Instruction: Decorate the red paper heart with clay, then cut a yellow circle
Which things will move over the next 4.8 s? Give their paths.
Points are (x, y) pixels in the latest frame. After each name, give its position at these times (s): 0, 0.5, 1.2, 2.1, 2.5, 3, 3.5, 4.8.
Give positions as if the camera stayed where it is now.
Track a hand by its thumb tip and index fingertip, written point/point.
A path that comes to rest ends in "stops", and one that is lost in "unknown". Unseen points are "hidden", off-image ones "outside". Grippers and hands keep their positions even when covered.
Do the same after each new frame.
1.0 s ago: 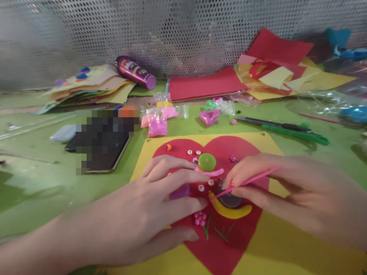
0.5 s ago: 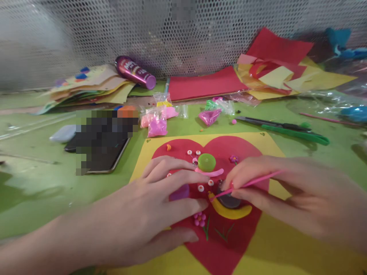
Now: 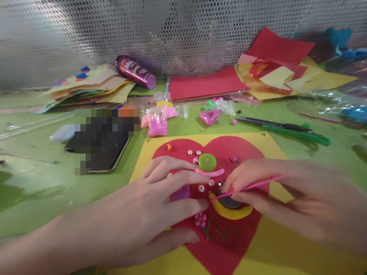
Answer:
pink plastic sculpting tool: (249, 188) (250, 187) (251, 190) (254, 192) (254, 192) (256, 193) (260, 196) (283, 182)
left hand: (191, 228)/(209, 209) (191, 229)/(209, 211) (191, 231)/(208, 211) (189, 228)/(209, 208) (190, 229)/(208, 208) (191, 228)/(207, 209) (190, 228)/(206, 209) (183, 239)/(194, 233)
right hand: (239, 191)/(229, 193) (242, 193)/(232, 194) (243, 194)/(232, 198) (244, 195)/(234, 201) (246, 196)/(234, 201) (245, 196)/(234, 200) (244, 199)/(232, 204) (265, 190)/(250, 185)

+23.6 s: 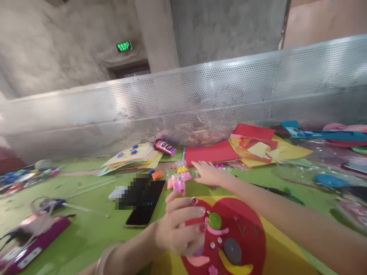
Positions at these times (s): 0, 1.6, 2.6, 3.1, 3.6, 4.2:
pink plastic sculpting tool: hidden hidden (238, 177) (229, 192) (222, 205) (226, 214)
right hand: (196, 179)/(192, 165) (225, 188)/(222, 192) (238, 183)/(233, 181) (220, 200)/(221, 209) (215, 211)/(217, 223) (220, 221)/(216, 233)

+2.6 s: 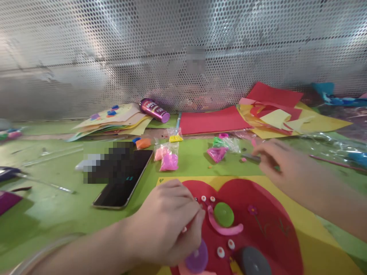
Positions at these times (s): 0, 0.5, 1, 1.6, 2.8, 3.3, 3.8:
pink plastic sculpting tool: (263, 153) (256, 180) (240, 197) (245, 212) (249, 210) (253, 201) (260, 209)
left hand: (200, 213)/(206, 223) (214, 262)/(215, 265) (213, 259)/(210, 267) (210, 256)/(206, 264) (212, 250)/(213, 260) (214, 246)/(218, 253) (221, 273)/(211, 268)
right hand: (260, 161)/(252, 158) (238, 191)/(235, 201) (228, 207)/(228, 222) (234, 223)/(224, 237) (233, 221)/(233, 244) (237, 214)/(237, 229) (246, 214)/(247, 235)

